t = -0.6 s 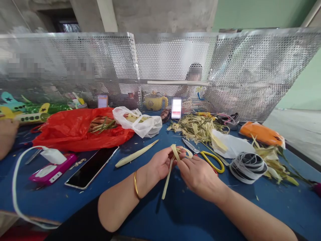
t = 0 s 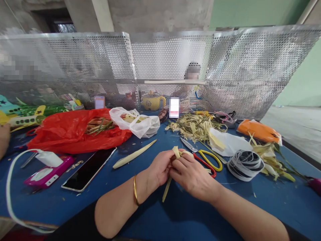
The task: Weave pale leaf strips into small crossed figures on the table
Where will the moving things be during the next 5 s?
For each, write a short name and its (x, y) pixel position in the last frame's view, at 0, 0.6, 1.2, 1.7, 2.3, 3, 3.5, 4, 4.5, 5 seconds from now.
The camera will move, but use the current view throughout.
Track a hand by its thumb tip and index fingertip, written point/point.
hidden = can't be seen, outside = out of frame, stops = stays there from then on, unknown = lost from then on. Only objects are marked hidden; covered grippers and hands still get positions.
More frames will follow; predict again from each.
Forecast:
pale leaf strips woven into a cross: (177, 153) (180, 152) (181, 150) (176, 150) (185, 151) (182, 151) (177, 149) (173, 144) (171, 142) (176, 145)
left hand: (184, 153)/(185, 153) (178, 148)/(183, 149) (183, 150)/(182, 148) (179, 148)/(174, 146) (187, 153)/(186, 154) (186, 153)/(185, 152) (180, 148)/(179, 147) (176, 142)/(174, 142) (174, 140)/(174, 140) (178, 148)/(174, 145)
right hand: (172, 173)/(173, 175) (186, 149)/(186, 154) (185, 149)/(187, 154) (181, 156)/(176, 156) (187, 147)/(191, 153) (185, 152)/(187, 154) (182, 159)/(177, 148) (188, 153)/(177, 147) (190, 145)/(187, 142) (195, 139)/(192, 141)

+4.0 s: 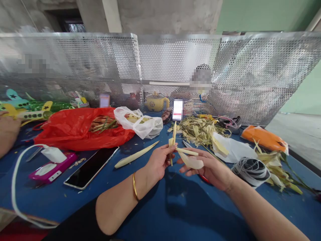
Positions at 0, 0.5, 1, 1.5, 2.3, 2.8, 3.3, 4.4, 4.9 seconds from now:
pale leaf strips woven into a cross: (176, 147) (174, 145) (179, 148) (183, 153) (182, 154) (182, 154) (185, 156) (187, 168) (190, 169)
left hand: (179, 146)/(177, 145) (177, 143)/(177, 143) (181, 151)/(177, 148) (189, 158)/(184, 158) (189, 156)/(184, 158) (188, 157)/(184, 156) (191, 157)/(185, 158) (187, 169)/(187, 154) (194, 175)/(194, 175)
right hand: (191, 157)/(180, 151) (193, 149)/(190, 146) (199, 144)/(195, 145) (196, 144)/(188, 150) (189, 153)/(187, 156) (189, 154)/(188, 158) (188, 156)/(189, 160) (185, 160)/(189, 168) (188, 152)/(192, 160)

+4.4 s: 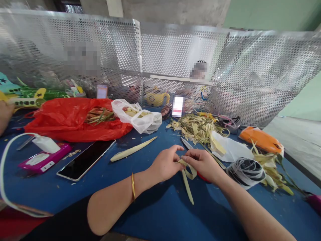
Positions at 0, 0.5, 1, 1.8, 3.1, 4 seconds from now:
pale leaf strips woven into a cross: (184, 165) (187, 167) (190, 170) (183, 155) (180, 149) (179, 150)
left hand: (184, 166)/(185, 151) (191, 173)/(191, 172) (196, 176)/(189, 180) (189, 158)/(185, 166) (186, 150)/(184, 154) (185, 149)/(183, 153)
right hand: (183, 157)/(187, 165) (187, 149)/(190, 158) (195, 141)/(194, 148) (188, 146)/(191, 154) (177, 172)/(174, 177) (187, 155)/(189, 163)

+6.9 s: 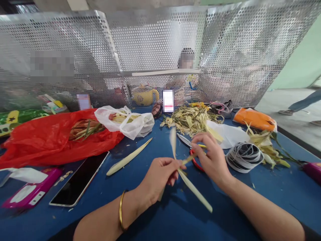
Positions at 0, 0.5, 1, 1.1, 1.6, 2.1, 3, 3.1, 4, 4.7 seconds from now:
pale leaf strips woven into a cross: (180, 167) (178, 166) (181, 169) (179, 167) (171, 150) (174, 156) (173, 155) (174, 156) (176, 162) (174, 157)
left hand: (184, 159)/(186, 171) (185, 160)/(183, 171) (188, 167)/(186, 174) (185, 162)/(182, 171) (176, 154)/(178, 153) (179, 158)/(178, 154) (176, 154)/(174, 155) (176, 155)/(174, 155) (182, 161)/(181, 166) (178, 157)/(177, 159)
right hand: (193, 142)/(194, 147) (181, 152)/(181, 159) (183, 150)/(184, 158) (185, 146)/(184, 154) (178, 171)/(169, 169) (180, 179)/(176, 189) (175, 165)/(179, 171) (176, 163)/(179, 173) (182, 149)/(184, 157) (177, 166)/(183, 172)

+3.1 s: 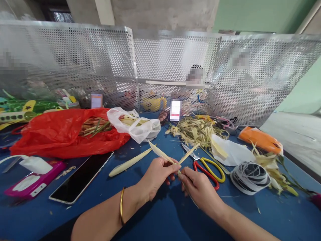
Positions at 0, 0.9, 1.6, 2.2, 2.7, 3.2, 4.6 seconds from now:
pale leaf strips woven into a cross: (178, 166) (181, 172) (178, 168) (177, 164) (181, 169) stops
left hand: (181, 165)/(179, 166) (187, 172)/(184, 178) (183, 167)/(181, 170) (177, 157)/(181, 165) (183, 167)/(184, 172) (184, 167)/(184, 173) (182, 160)/(185, 171)
right hand: (180, 174)/(182, 185) (189, 160)/(189, 169) (180, 177)/(186, 184) (187, 164)/(184, 166) (181, 173)/(180, 180) (185, 165)/(183, 171) (194, 162)/(190, 161)

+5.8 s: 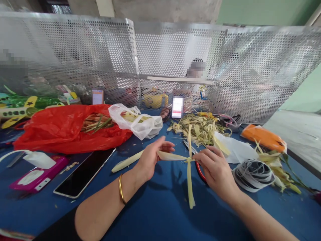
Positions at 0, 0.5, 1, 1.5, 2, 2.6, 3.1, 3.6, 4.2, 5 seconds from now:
pale leaf strips woven into a cross: (189, 159) (184, 167) (181, 170) (183, 177) (181, 179) (177, 161) (179, 164) (182, 165) (178, 160) (187, 167)
left hand: (166, 141)/(172, 146) (190, 164)/(189, 170) (188, 166)/(190, 174) (191, 173)/(190, 185) (188, 167)/(189, 183) (177, 153)/(183, 156) (184, 156)/(188, 161) (185, 157)/(188, 164) (184, 161)/(184, 160) (188, 173)/(189, 177)
right hand: (203, 159)/(191, 161) (194, 165)/(186, 165) (191, 166)/(188, 171) (189, 163)/(189, 166) (192, 168)/(192, 171) (184, 179)/(182, 184) (178, 188)/(172, 185) (187, 162)/(189, 169) (183, 165)/(187, 171) (192, 162)/(193, 170)

